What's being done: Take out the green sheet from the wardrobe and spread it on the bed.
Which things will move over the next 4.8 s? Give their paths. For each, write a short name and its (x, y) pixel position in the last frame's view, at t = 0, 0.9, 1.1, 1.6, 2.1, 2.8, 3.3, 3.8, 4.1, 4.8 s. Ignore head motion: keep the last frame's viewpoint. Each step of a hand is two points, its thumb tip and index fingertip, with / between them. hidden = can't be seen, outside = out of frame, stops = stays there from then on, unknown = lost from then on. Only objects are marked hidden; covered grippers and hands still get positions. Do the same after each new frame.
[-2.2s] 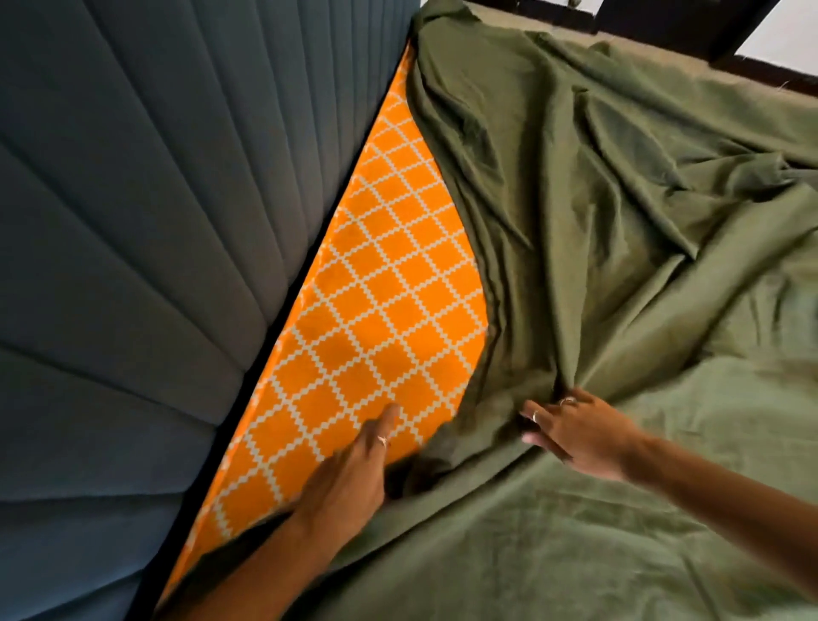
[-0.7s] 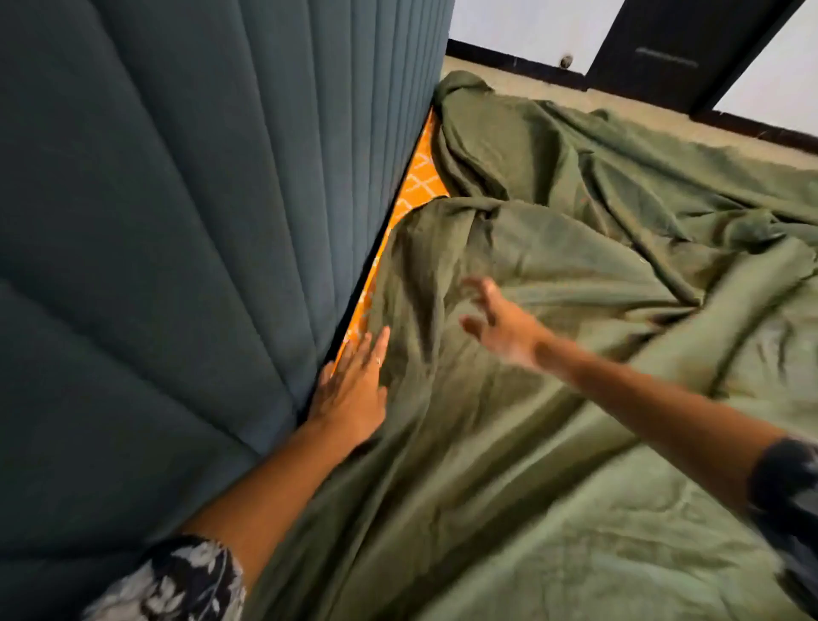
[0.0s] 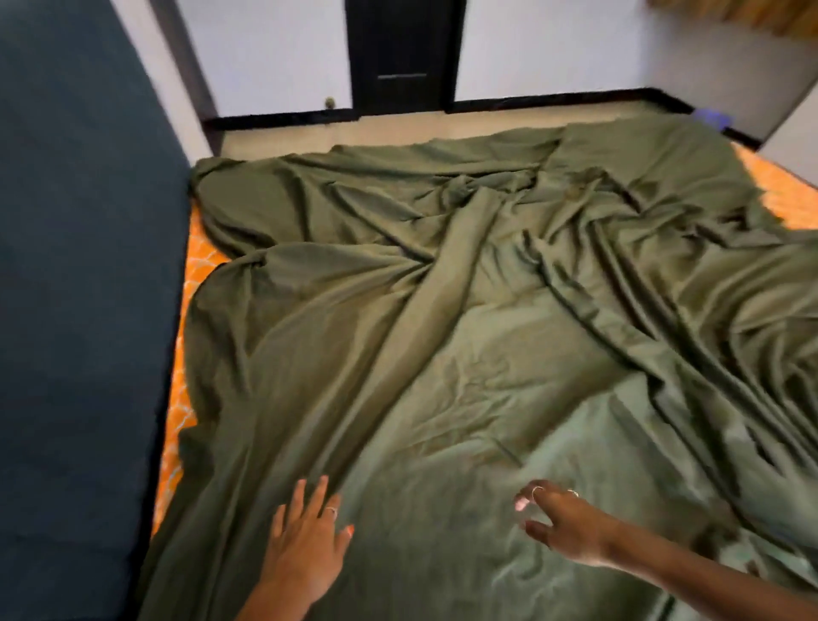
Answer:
olive green bed sheet: (486, 346) (486, 346) (486, 346) (486, 346) outside outside outside outside outside outside
left hand: (353, 514)/(344, 477) outside outside outside outside outside outside outside outside outside
right hand: (519, 520)/(511, 508) outside outside outside outside outside outside outside outside outside

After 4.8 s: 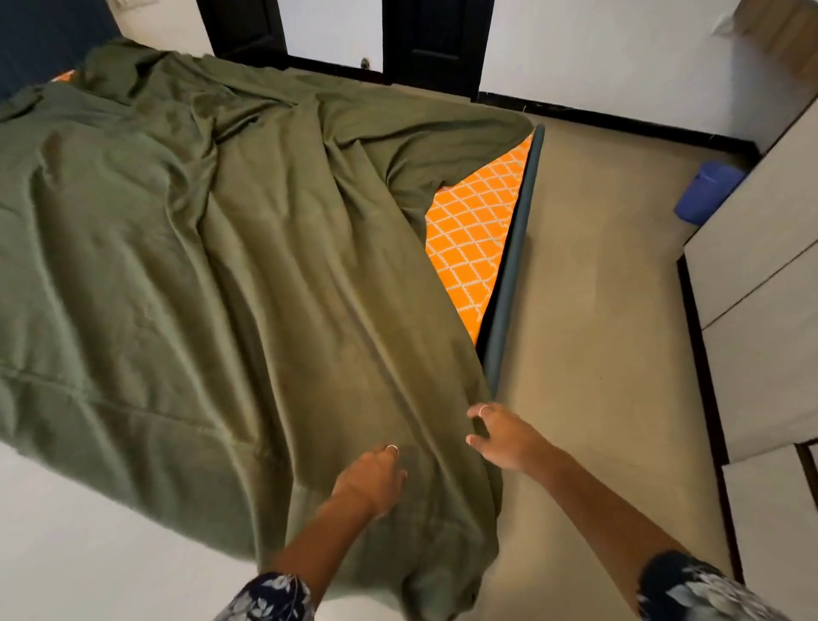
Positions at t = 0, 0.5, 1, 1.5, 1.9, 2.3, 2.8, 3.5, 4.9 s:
olive green bed sheet: (224, 269) (270, 236) (276, 239) (292, 208) (382, 183) (372, 158) (379, 147) (434, 109) (448, 67)
left hand: (403, 470)/(396, 454) (439, 352)/(422, 373) (415, 357)/(418, 360) (439, 347)/(438, 353) (501, 322)/(488, 337) (494, 252)/(477, 258) (483, 217)/(468, 203) (493, 204)/(471, 198) (563, 70)/(553, 92)
right hand: (467, 435)/(469, 412) (429, 400)/(425, 397) (428, 301)/(438, 303) (467, 267)/(462, 268) (597, 313)/(597, 324) (545, 242)/(546, 241) (492, 177)/(493, 180) (546, 149)/(545, 148) (531, 89)/(519, 107)

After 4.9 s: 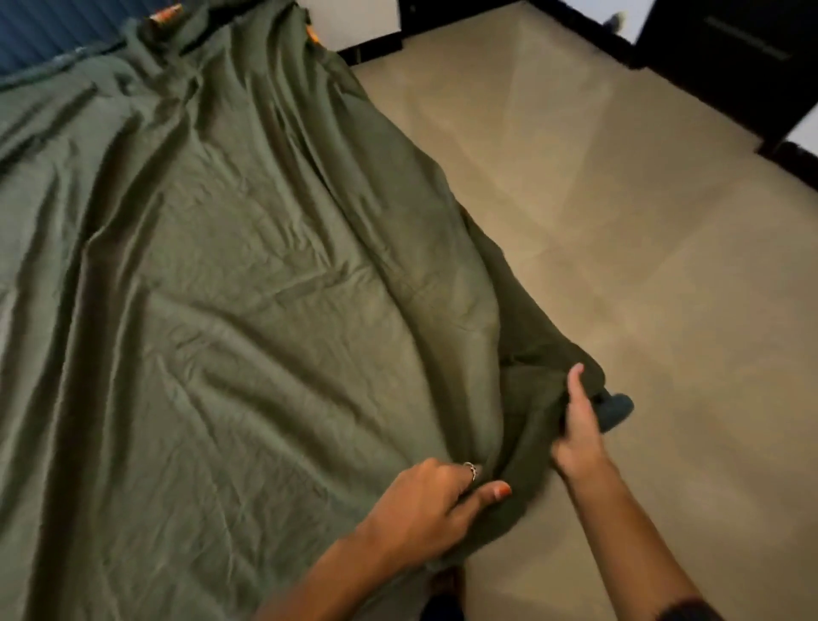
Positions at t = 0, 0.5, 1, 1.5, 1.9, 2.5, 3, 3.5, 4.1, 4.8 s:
olive green bed sheet: (230, 282) (268, 360) (369, 356) (156, 315) stops
left hand: (513, 491)/(454, 503) (676, 520)/(614, 518) (731, 596)/(670, 583) (648, 531)/(604, 525) (571, 300)/(534, 315) outside outside outside outside outside/(204, 5)
right hand: (572, 360)/(529, 371) (755, 321)/(770, 321) outside (709, 284)/(692, 296) (624, 168)/(632, 181) outside outside outside outside outside

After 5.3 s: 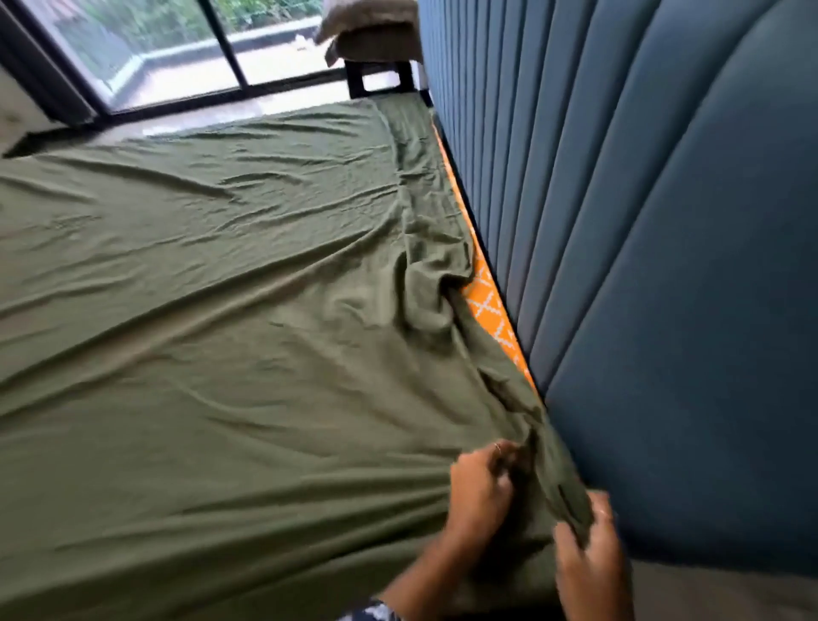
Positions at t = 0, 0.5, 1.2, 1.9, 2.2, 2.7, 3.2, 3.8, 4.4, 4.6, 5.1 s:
olive green bed sheet: (236, 333) (193, 398) (159, 386) (101, 331) (64, 352) outside outside outside outside outside outside
left hand: (500, 474)/(520, 453) (563, 544)/(577, 515) (289, 589)/(294, 541) (132, 554)/(152, 542) outside outside outside outside outside outside outside
right hand: (552, 517)/(558, 484) outside (485, 593)/(507, 554) (261, 516)/(279, 474) outside/(234, 560) unknown

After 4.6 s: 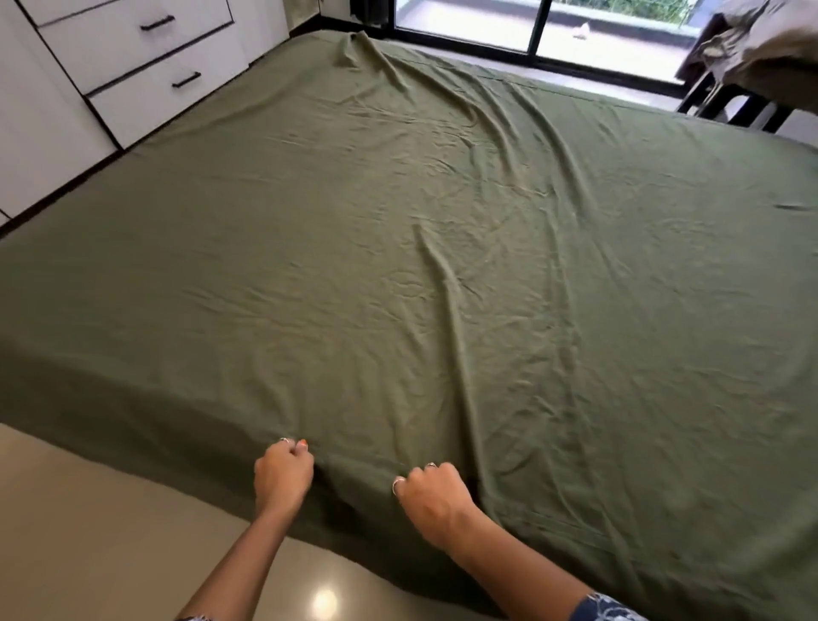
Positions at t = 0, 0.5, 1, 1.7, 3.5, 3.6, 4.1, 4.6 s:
olive green bed sheet: (447, 269) (331, 222) (204, 181) (95, 160) hidden hidden outside outside
left hand: (298, 442)/(305, 463) (139, 412)/(147, 440) (65, 367)/(68, 388) outside unknown
right hand: (410, 487)/(403, 481) (226, 444)/(256, 430) (136, 386)/(166, 390) outside/(4, 318) unknown

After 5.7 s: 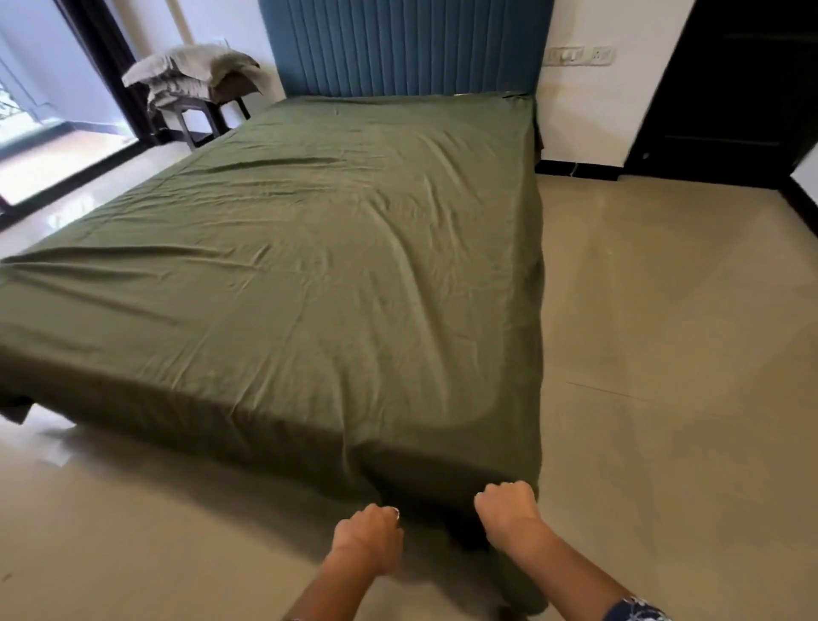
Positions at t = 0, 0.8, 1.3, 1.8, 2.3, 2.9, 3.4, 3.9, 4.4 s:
olive green bed sheet: (326, 262) (298, 252) (291, 244) (243, 244) (188, 257) (132, 232) (116, 242) (118, 246) (93, 236)
left hand: (401, 523)/(393, 520) (205, 390)/(198, 413) (203, 400)/(204, 412) (112, 374)/(111, 394) (77, 362)/(80, 377) (7, 355)/(8, 376) outside outside outside
right hand: (493, 512)/(485, 506) (265, 410)/(276, 388) (271, 406)/(276, 406) (183, 412)/(196, 398) (119, 378)/(132, 370) (47, 360)/(64, 353) outside/(3, 349) outside outside

